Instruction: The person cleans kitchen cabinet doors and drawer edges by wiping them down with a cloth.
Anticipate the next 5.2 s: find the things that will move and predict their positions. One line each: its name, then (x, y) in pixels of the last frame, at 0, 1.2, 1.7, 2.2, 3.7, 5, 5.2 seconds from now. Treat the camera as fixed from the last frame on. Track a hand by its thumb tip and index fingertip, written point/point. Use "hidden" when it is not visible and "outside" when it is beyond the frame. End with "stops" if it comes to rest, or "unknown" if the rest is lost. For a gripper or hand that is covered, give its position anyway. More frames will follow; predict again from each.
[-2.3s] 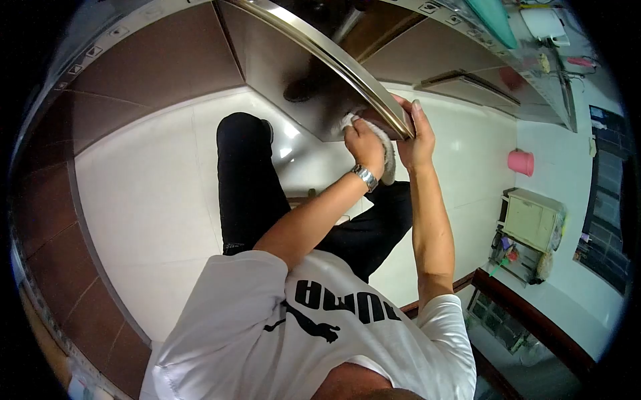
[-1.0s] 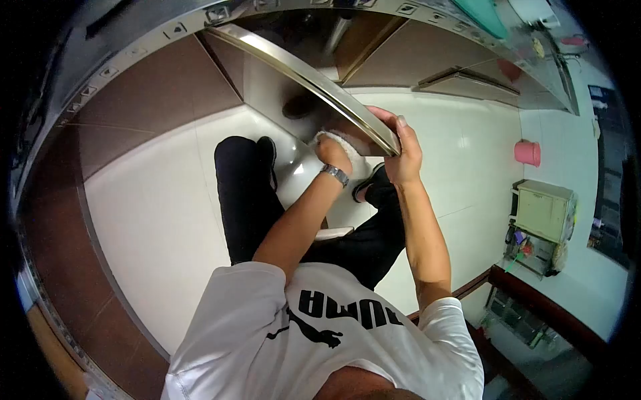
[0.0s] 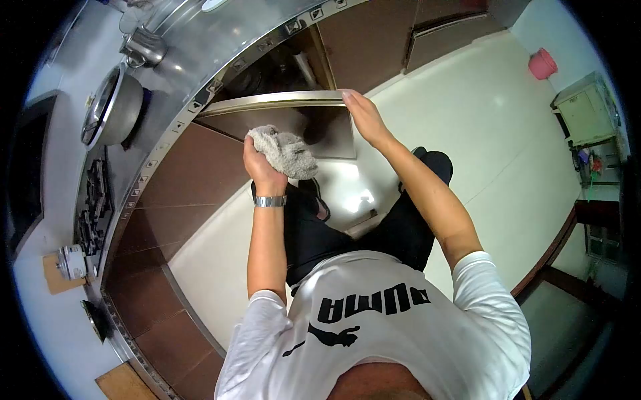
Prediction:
white cleaning cloth: (283, 152) (319, 158) (350, 179) (380, 184) (404, 199) (398, 188) (418, 170)
brown cabinet door: (290, 125) (283, 94) stops
small wooden stool: (361, 222) (361, 222) (361, 222) hidden (398, 217) (398, 179) (407, 166)
left hand: (248, 136)/(265, 126) (294, 135)/(312, 129) (317, 159)/(326, 171) (346, 185)/(343, 199) (339, 65)/(325, 61) (238, 66)/(228, 50) (245, 67)/(238, 48)
right hand: (347, 94)/(338, 95) (337, 169)/(330, 173) (373, 169)/(361, 171) (393, 173)/(386, 171) (399, 193)/(401, 194) (411, 198)/(409, 196) (430, 182)/(426, 181)

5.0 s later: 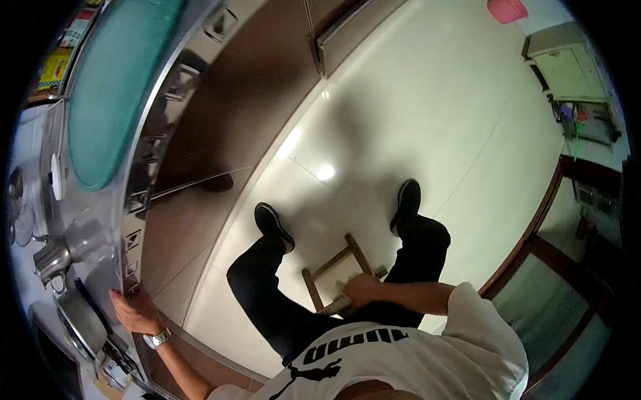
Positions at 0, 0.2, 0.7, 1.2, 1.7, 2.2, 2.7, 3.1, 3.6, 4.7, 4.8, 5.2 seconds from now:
white cleaning cloth: (342, 289) (361, 262) (371, 250) (384, 225) (357, 234) (184, 218) (161, 223) (180, 225) (194, 230) (346, 90) (354, 75) (346, 37)
brown cabinet door: (240, 105) (240, 105) (240, 105) (240, 105) (240, 105) (240, 105) (252, 96) (251, 93) (258, 90) (250, 86) stops
small wooden stool: (340, 278) (346, 264) (367, 259) (366, 247) stops
brown drawer with metal handle: (356, 30) (356, 30) (356, 30) (356, 30) (356, 30) (356, 30) (356, 30) (356, 30) (356, 30) (356, 30) (356, 30) (367, 23)
left hand: (129, 284)/(110, 289) (135, 284)/(115, 289) (139, 289)/(117, 286) (103, 258)/(108, 265) (95, 251)/(92, 258) (92, 232)/(96, 239) (92, 231)/(91, 229) (93, 228)/(90, 228) (93, 224)/(94, 225) (152, 50)/(130, 50) outside outside
right hand: (357, 300)/(355, 293) (375, 278)/(373, 271) (377, 267)/(377, 256) (381, 228)/(382, 228) (355, 226)/(348, 225) (185, 207)/(175, 199) (150, 206)/(148, 197) (182, 212)/(180, 202) (185, 220)/(194, 214) (343, 76)/(341, 77) (353, 61)/(350, 63) (344, 16)/(344, 25)

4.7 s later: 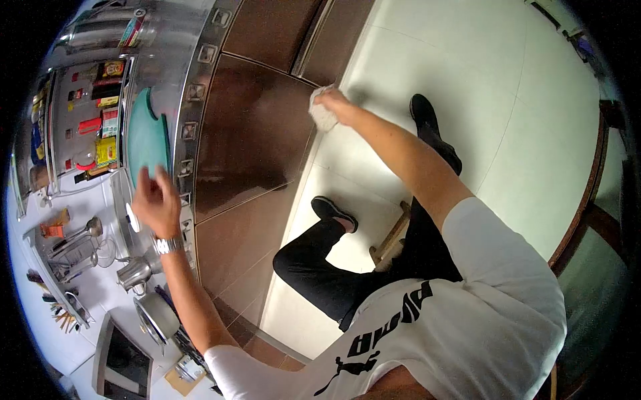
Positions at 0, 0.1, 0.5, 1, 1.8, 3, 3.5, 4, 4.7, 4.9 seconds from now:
white cleaning cloth: (322, 110) (326, 94) (315, 60) (316, 64) (370, 76) (312, 87) (318, 94) (297, 71) (319, 94) (311, 94)
brown drawer with metal handle: (335, 35) (335, 35) (336, 32) (335, 35) (374, 38) (364, 15) stops
left hand: (158, 167)/(150, 166) (172, 103)/(157, 106) (207, 64)/(179, 63) (204, 63)/(184, 65) (201, 62)/(179, 66) (192, 67)/(172, 70) (172, 84)/(159, 84) (187, 72)/(169, 76) (181, 73)/(164, 77) (182, 72)/(171, 70)
right hand: (313, 101)/(314, 101) (320, 83)/(320, 84) (302, 44)/(311, 48) (301, 51)/(319, 45) (354, 56)/(366, 57) (316, 90)/(311, 80) (318, 97)/(318, 91) (291, 85)/(287, 75) (320, 95)/(315, 88) (312, 92)/(307, 82)

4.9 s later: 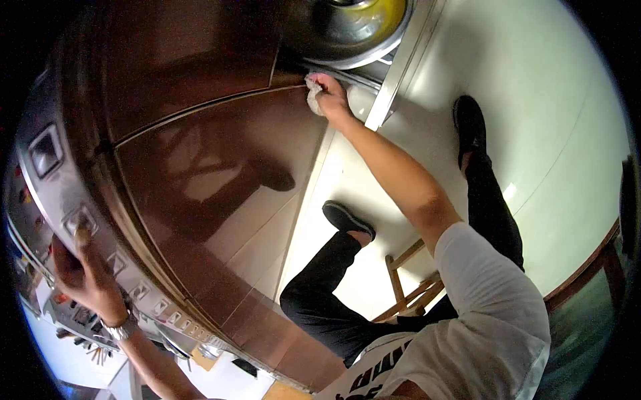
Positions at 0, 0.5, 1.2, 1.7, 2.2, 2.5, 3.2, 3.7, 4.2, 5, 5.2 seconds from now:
white cleaning cloth: (316, 97) (290, 73) (291, 77) (314, 86) (339, 112) (322, 178) (152, 163) (144, 149) (178, 121) (240, 109) (231, 115)
brown drawer with metal handle: (190, 45) (190, 45) (192, 26) (228, 6) (204, 19) (91, 205) stops
left hand: (77, 232)/(67, 217) (71, 228)/(72, 225) (77, 226)/(78, 232) (77, 230)/(72, 224) (75, 235)/(72, 226) (64, 253)/(62, 238) (67, 267)/(74, 281) (72, 236)/(72, 237) (69, 240)/(69, 239) (81, 221)/(73, 218) (79, 228)/(77, 221)
right hand: (316, 95)/(308, 79) (291, 55)/(290, 32) (284, 54)/(294, 47) (317, 64)/(301, 42) (341, 92)/(338, 70) (334, 163)/(334, 145) (151, 156)/(129, 151) (151, 162)/(121, 135) (193, 134)/(167, 100) (239, 120)/(232, 87) (236, 129)/(226, 94)

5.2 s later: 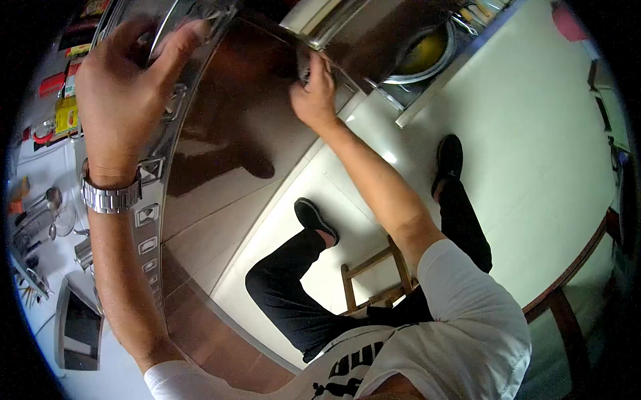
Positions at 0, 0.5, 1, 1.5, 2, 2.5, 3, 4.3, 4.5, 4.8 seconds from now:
white cleaning cloth: (304, 70) (324, 73) (352, 92) (368, 104) (350, 97) (349, 95) (370, 99) (312, 79) (282, 70) (272, 79)
left hand: (197, 31)/(167, 40) (183, 38)/(164, 35) (152, 46)/(140, 33) (141, 47)/(132, 33) (124, 57)/(112, 45) (122, 57)/(108, 45) (144, 49)/(136, 32) (172, 35)/(153, 35) (180, 27)/(162, 42) (187, 23)/(168, 36)
right hand: (300, 83)/(311, 53) (311, 89)/(321, 65) (332, 101)/(343, 83) (341, 95)/(348, 81) (346, 99)/(356, 81) (344, 97)/(349, 90) (326, 90)/(335, 79) (240, 74)/(233, 41) (220, 101)/(217, 94) (208, 106)/(225, 103)

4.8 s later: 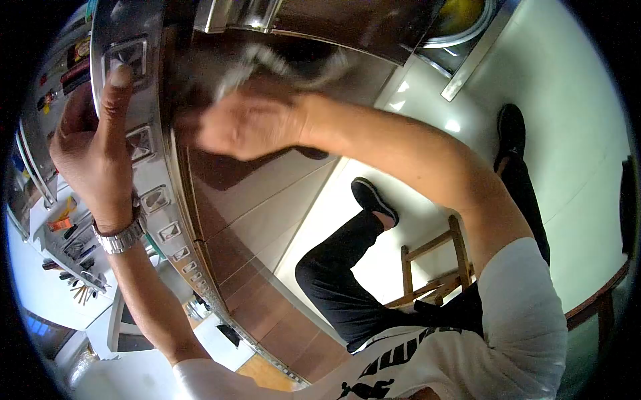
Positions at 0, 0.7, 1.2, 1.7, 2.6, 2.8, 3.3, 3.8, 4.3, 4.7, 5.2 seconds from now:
white cleaning cloth: (275, 68) (281, 74) (322, 66) (348, 69) (374, 74) (393, 78) (411, 75) (409, 68) (420, 83) (411, 70) (378, 164)
left hand: (120, 70)/(118, 83) (124, 71)/(116, 77) (120, 74)/(115, 76) (119, 79)/(115, 84) (117, 85)/(110, 86) (115, 87)/(109, 86) (105, 98)/(100, 86) (111, 86)/(104, 87) (100, 110)/(95, 99) (105, 104)/(97, 91) (116, 81)/(111, 98)
right hand: (211, 114)/(228, 107) (204, 147)/(216, 142) (185, 72)/(179, 49) (213, 76)/(218, 76) (314, 71)/(329, 79) (354, 74)/(362, 74) (383, 75)/(389, 50) (369, 57)/(374, 45) (386, 70)/(390, 49) (386, 68)/(383, 58) (389, 143)/(376, 124)

